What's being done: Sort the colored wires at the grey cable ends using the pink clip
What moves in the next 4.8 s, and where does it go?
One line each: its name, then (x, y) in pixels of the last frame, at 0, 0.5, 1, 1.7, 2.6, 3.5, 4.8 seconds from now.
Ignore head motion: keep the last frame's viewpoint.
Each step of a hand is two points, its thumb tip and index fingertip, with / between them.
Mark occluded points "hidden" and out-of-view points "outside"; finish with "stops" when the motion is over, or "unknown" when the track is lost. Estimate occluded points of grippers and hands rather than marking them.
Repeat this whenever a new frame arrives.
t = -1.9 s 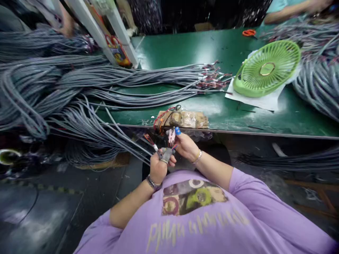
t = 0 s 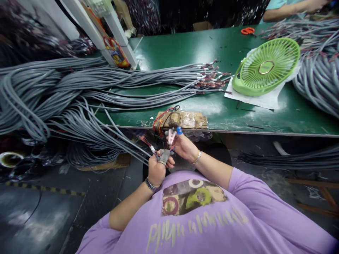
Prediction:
bunch of grey cables with colored wire ends: (149, 154) (153, 162) (150, 160) (145, 156) (144, 157) (143, 157) (148, 153)
left hand: (167, 152)/(171, 159) (177, 160)/(175, 169) (172, 155)/(176, 162) (166, 152)/(170, 158) (163, 153)/(167, 158) (160, 153)/(164, 158) (171, 150)/(173, 158)
right hand: (178, 125)/(169, 134) (170, 155)/(173, 155) (171, 152)/(173, 152) (170, 151)/(175, 152) (166, 148)/(170, 151) (169, 160)/(172, 157) (172, 129)/(168, 135)

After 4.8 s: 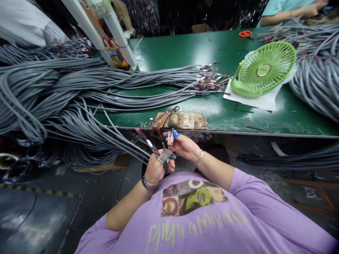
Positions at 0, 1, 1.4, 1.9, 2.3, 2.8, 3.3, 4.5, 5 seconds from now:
left hand: (171, 150)/(173, 159) (168, 151)/(172, 157) (169, 151)/(172, 155) (168, 155)/(172, 159) (167, 150)/(170, 155) (168, 151)/(171, 156) (167, 157)/(170, 162) (171, 158)/(173, 167) (168, 155)/(171, 162)
right hand: (172, 130)/(168, 136) (176, 132)/(172, 139) (173, 127)/(167, 135) (176, 129)/(167, 136) (176, 134)/(175, 138) (173, 128)/(168, 135) (174, 133)/(168, 147) (171, 150)/(176, 151) (171, 154)/(173, 153)

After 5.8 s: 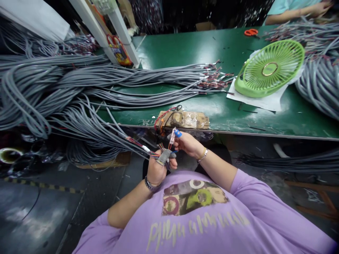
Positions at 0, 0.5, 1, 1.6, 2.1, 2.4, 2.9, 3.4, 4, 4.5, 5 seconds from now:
bunch of grey cables with colored wire ends: (147, 153) (148, 150) (149, 150) (149, 152) (149, 153) (149, 152) (148, 156) (152, 162) (154, 164) (147, 155) (150, 157)
left hand: (169, 150)/(173, 156) (170, 148)/(174, 155) (170, 147)/(175, 154) (172, 150)/(175, 157) (170, 149)/(172, 153) (170, 148)/(173, 154) (168, 153)/(172, 158) (177, 155)/(177, 165) (180, 159)/(181, 168) (168, 152)/(174, 158) (173, 157)/(178, 165)
right hand: (175, 129)/(171, 138) (177, 132)/(172, 138) (178, 126)/(168, 136) (180, 124)/(168, 135) (178, 129)/(173, 138) (176, 126)/(170, 135) (177, 133)/(170, 143) (173, 150)/(174, 151) (172, 154)/(175, 153) (172, 151)/(176, 150) (169, 152)/(169, 151)

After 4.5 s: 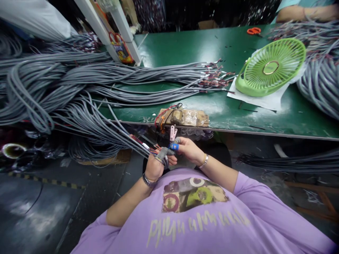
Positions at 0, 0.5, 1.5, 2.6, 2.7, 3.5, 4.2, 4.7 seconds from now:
left hand: (167, 148)/(173, 155) (173, 154)/(177, 162) (169, 151)/(173, 156) (174, 145)/(177, 151) (173, 145)/(177, 152) (171, 144)/(175, 150) (170, 148)/(174, 152) (169, 143)/(173, 148)
right hand: (172, 147)/(175, 147) (168, 148)/(169, 148) (171, 145)/(175, 146) (176, 123)/(169, 133) (177, 123)/(169, 133) (177, 127)/(177, 135) (181, 122)/(170, 132) (176, 124)/(170, 132)

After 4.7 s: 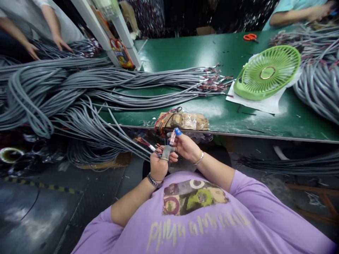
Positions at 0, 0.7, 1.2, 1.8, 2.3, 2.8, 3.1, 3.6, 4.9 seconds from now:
bunch of grey cables with colored wire ends: (149, 151) (149, 155) (146, 155) (149, 162) (151, 165) (146, 158) (147, 157) (149, 158) (146, 157)
left hand: (169, 147)/(172, 152) (169, 152)/(172, 156) (167, 150)/(171, 149) (174, 162)/(170, 151) (176, 163)/(174, 171) (166, 153)/(168, 158) (168, 154)/(169, 161) (168, 155)/(173, 163) (166, 153)/(167, 157)
right hand: (176, 128)/(170, 136) (180, 127)/(172, 135) (187, 137)/(184, 139) (172, 157)/(174, 155) (170, 159)/(175, 157) (171, 158)/(175, 158) (170, 156)/(173, 153) (167, 153)/(172, 153) (169, 152)/(174, 152)

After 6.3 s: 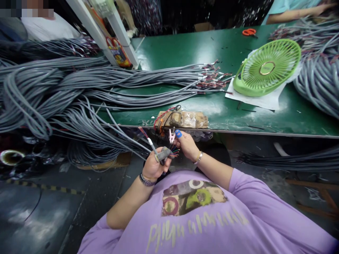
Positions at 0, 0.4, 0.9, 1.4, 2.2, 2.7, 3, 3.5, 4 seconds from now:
right hand: (176, 131)/(173, 139) (176, 127)/(168, 135) (177, 125)/(168, 134) (175, 128)/(170, 135) (176, 126)/(169, 136) (179, 125)/(170, 134) (176, 128)/(169, 136) (177, 128)/(173, 137) (178, 125)/(170, 134)

